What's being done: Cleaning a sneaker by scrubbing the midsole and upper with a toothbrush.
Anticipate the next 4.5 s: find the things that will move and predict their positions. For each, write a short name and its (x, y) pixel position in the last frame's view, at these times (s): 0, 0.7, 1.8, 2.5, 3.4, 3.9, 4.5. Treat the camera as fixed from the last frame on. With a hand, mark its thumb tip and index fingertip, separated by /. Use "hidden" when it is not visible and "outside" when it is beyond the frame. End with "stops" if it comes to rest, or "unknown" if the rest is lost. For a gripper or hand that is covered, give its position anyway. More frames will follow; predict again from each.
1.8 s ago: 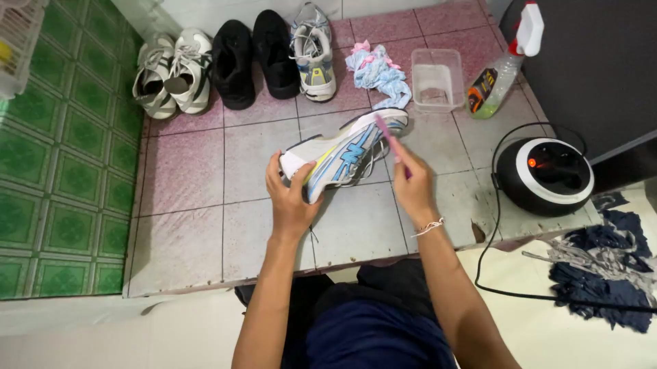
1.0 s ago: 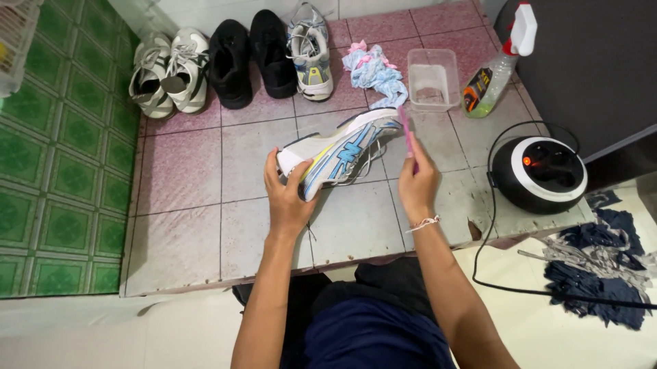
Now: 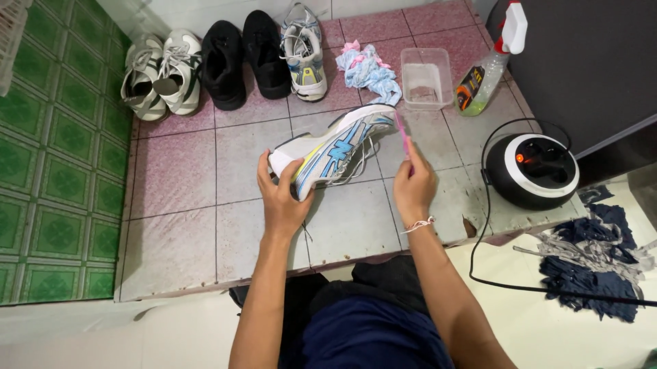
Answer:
pink toothbrush: (406, 139) (404, 137) (401, 138) (372, 149) (365, 165) (364, 166) (373, 152)
right hand: (405, 162)/(405, 140) (403, 161)/(404, 137) (402, 161)/(401, 139) (383, 167)/(374, 146) (376, 178)/(363, 167) (372, 179)/(362, 169) (382, 167)/(373, 147)

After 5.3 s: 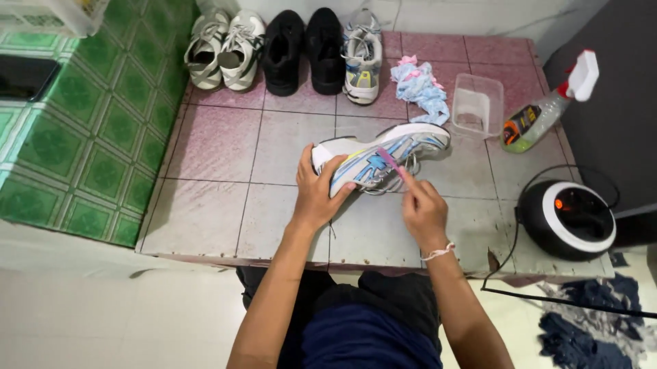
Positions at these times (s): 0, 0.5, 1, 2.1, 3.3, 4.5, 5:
pink toothbrush: (396, 170) (407, 170) (392, 176) (379, 184) (405, 166) (416, 172) (490, 121)
right hand: (412, 190)/(401, 171) (414, 188)/(403, 168) (403, 192)/(389, 173) (391, 198)/(376, 183) (413, 188)/(406, 165) (414, 186)/(408, 169) (487, 143)/(488, 123)

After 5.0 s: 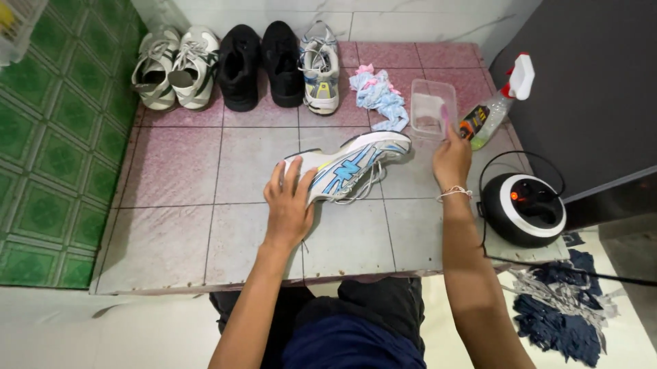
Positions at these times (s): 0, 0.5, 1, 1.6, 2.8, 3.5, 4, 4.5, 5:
pink toothbrush: (448, 123) (407, 164) (401, 161) (454, 124) (365, 185) stops
left hand: (313, 195)/(316, 172) (296, 178)/(301, 155) (303, 167)/(287, 138) (307, 175)/(282, 145) (309, 176)/(281, 154) (311, 174)/(279, 150) (315, 147)/(315, 150) (310, 157)/(316, 162) (311, 160)/(313, 164)
right hand: (447, 144)/(446, 124) (412, 176)/(408, 159) (412, 181)/(404, 163) (453, 142)/(453, 122) (376, 204)/(365, 186) stops

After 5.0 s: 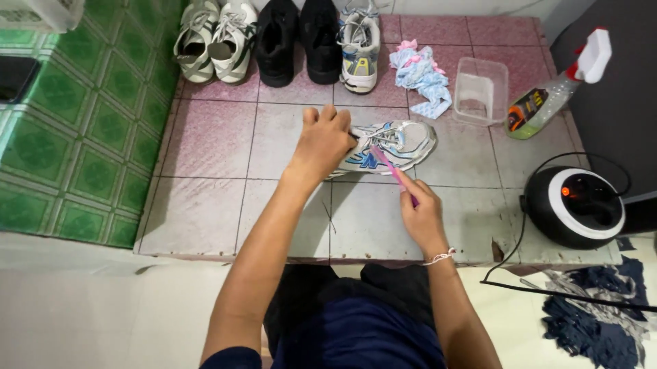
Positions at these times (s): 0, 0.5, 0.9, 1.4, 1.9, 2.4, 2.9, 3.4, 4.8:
pink toothbrush: (394, 172) (394, 173) (393, 174) (393, 172) (415, 163) (489, 114) (387, 161) (400, 159) (416, 169)
left hand: (344, 141)/(345, 144) (347, 142)/(354, 143) (357, 151)/(359, 133) (355, 148)/(365, 139) (355, 146)/(351, 125) (343, 161)/(314, 128) (339, 157)/(313, 128) (332, 145)/(312, 124) (336, 152)/(315, 127)
right hand: (403, 192)/(395, 170) (403, 192)/(395, 170) (402, 193)/(393, 171) (402, 191)/(394, 169) (416, 186)/(414, 167) (489, 131)/(487, 109) (403, 177)/(391, 166) (411, 177)/(399, 163) (428, 185)/(418, 166)

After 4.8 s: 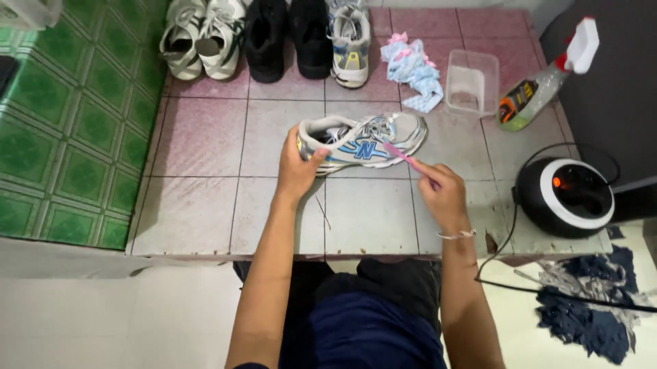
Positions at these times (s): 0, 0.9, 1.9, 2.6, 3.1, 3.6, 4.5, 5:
pink toothbrush: (411, 163) (384, 166) (364, 171) (368, 166) (371, 169) (407, 166) (466, 124) (440, 130)
left hand: (330, 148)/(308, 124) (330, 151)/(308, 125) (314, 153)/(309, 130) (302, 145)/(306, 128) (299, 144)/(295, 116) (300, 145)/(303, 123) (300, 149)/(305, 128) (303, 149)/(308, 129)
right hand: (423, 179)/(412, 160) (395, 184)/(383, 165) (383, 189)/(367, 173) (387, 183)/(372, 167) (391, 185)/(373, 168) (425, 188)/(412, 171) (457, 142)/(458, 117) (439, 141)/(432, 124)

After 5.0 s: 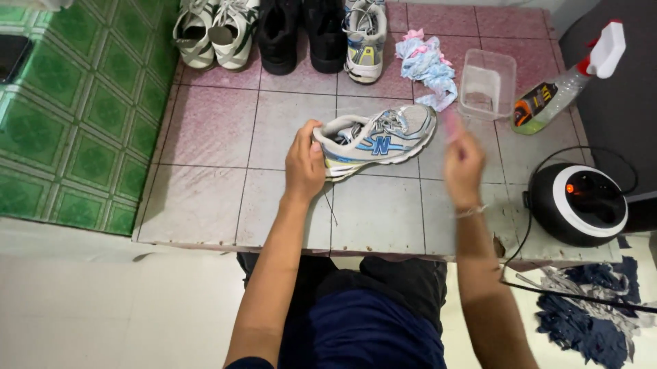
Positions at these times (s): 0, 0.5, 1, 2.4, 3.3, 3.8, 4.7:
pink toothbrush: (454, 131) (393, 149) (395, 154) (492, 103) (455, 145) (443, 144) (436, 150)
left hand: (314, 144)/(320, 123) (311, 140)/(317, 120) (313, 141)/(318, 119) (311, 143)/(316, 122) (313, 144)/(320, 123) (313, 143)/(325, 128) (354, 169)/(336, 131)
right hand: (452, 142)/(446, 125) (403, 166)/(395, 150) (407, 172)/(398, 156) (487, 127)/(494, 104) (461, 163)/(457, 144) (452, 164)/(447, 147) (445, 166)/(438, 152)

